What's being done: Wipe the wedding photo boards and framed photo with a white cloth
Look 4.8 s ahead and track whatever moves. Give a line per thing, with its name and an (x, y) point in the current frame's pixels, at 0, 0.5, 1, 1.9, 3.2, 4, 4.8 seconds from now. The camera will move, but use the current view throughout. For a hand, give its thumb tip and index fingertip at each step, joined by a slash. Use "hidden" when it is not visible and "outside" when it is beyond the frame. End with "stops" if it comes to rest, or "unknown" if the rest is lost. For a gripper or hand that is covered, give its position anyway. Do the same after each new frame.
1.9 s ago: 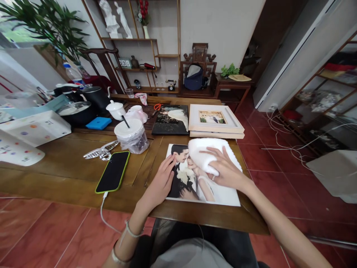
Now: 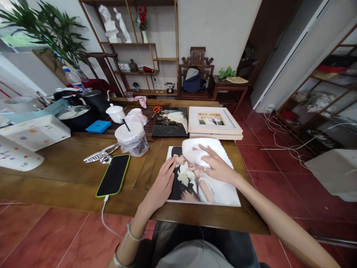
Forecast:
fluffy white cloth: (206, 153) (205, 202) (193, 149) (211, 160) (210, 168) (202, 189) (202, 204)
right hand: (202, 166)/(199, 167) (190, 237)/(193, 237) (188, 165)/(180, 159) (206, 183)/(197, 180) (205, 189)/(196, 183) (190, 222)/(187, 212) (185, 247)/(184, 235)

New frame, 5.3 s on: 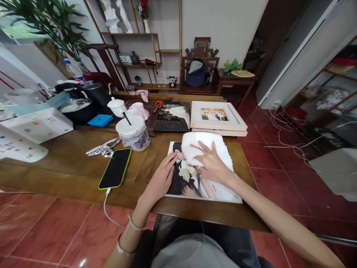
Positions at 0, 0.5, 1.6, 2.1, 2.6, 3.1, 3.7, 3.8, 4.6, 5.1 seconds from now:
fluffy white cloth: (206, 150) (208, 201) (211, 183) (224, 154) (216, 192) (222, 157) (216, 160) (217, 152) (214, 162) (214, 163)
right hand: (202, 167)/(192, 163) (200, 242)/(194, 235) (210, 216)/(201, 214) (220, 172)/(214, 172) (209, 226)/(201, 220) (217, 178)/(212, 178) (215, 184)/(208, 185) (215, 170)/(209, 170) (209, 184)/(201, 180) (208, 189)/(200, 186)

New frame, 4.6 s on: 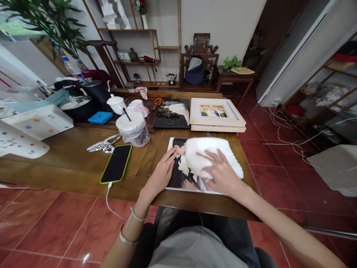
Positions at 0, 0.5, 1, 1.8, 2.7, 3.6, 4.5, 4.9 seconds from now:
fluffy white cloth: (213, 157) (213, 158) (211, 162) (212, 172) (216, 168) (217, 179) (206, 186) (201, 145)
right hand: (207, 178)/(200, 175) (207, 182)/(200, 180) (208, 186)/(200, 183) (208, 196)/(200, 192) (213, 189)/(206, 190) (219, 206)/(209, 206) (204, 221)/(196, 217) (195, 162)/(189, 159)

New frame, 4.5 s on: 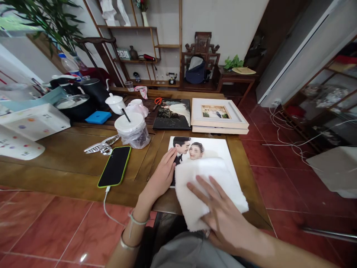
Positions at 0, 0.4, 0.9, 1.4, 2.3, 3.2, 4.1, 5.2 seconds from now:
fluffy white cloth: (208, 191) (202, 148) (207, 198) (215, 148) (222, 146) (221, 145) (206, 154) (190, 141)
right hand: (206, 228)/(198, 223) (197, 165)/(190, 162) (201, 241)/(195, 232) (210, 163)/(207, 164) (221, 161)/(218, 162) (218, 160)/(210, 159) (198, 170)/(192, 167) (184, 152)/(174, 149)

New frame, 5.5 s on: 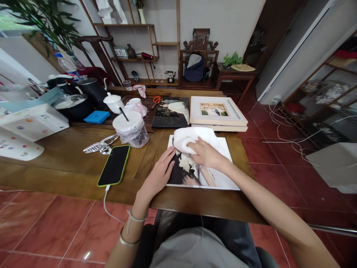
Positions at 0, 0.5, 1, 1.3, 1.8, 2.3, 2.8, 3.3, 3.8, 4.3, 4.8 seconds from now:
fluffy white cloth: (195, 141) (228, 148) (194, 141) (226, 148) (228, 196) (220, 143) (215, 186) (224, 145) (215, 161) (215, 166) (217, 154)
right hand: (194, 154)/(185, 152) (221, 157)/(213, 153) (186, 151)/(179, 148) (222, 154)/(215, 151) (236, 228)/(218, 231) (220, 156)/(211, 157) (218, 219)/(203, 216) (217, 163)/(210, 162) (211, 186)/(201, 185) (204, 192)/(198, 190) (209, 173)/(201, 169)

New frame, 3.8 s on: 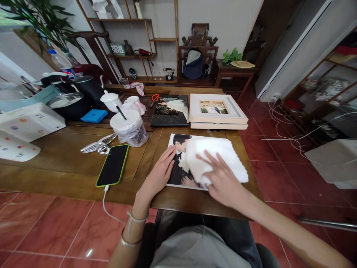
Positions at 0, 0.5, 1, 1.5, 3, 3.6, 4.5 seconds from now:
fluffy white cloth: (215, 159) (216, 164) (217, 153) (207, 185) (202, 140) (200, 182) (221, 148)
left hand: (174, 161)/(180, 149) (175, 161)/(180, 149) (174, 162)/(180, 149) (174, 161)/(180, 149) (175, 161)/(180, 148) (174, 163)/(179, 149) (172, 162)/(173, 145)
right hand: (212, 185)/(201, 184) (204, 190)/(198, 188) (209, 172)/(201, 168) (190, 218)/(190, 213) (192, 155)/(188, 149) (185, 218)/(185, 207) (215, 159)/(210, 158)

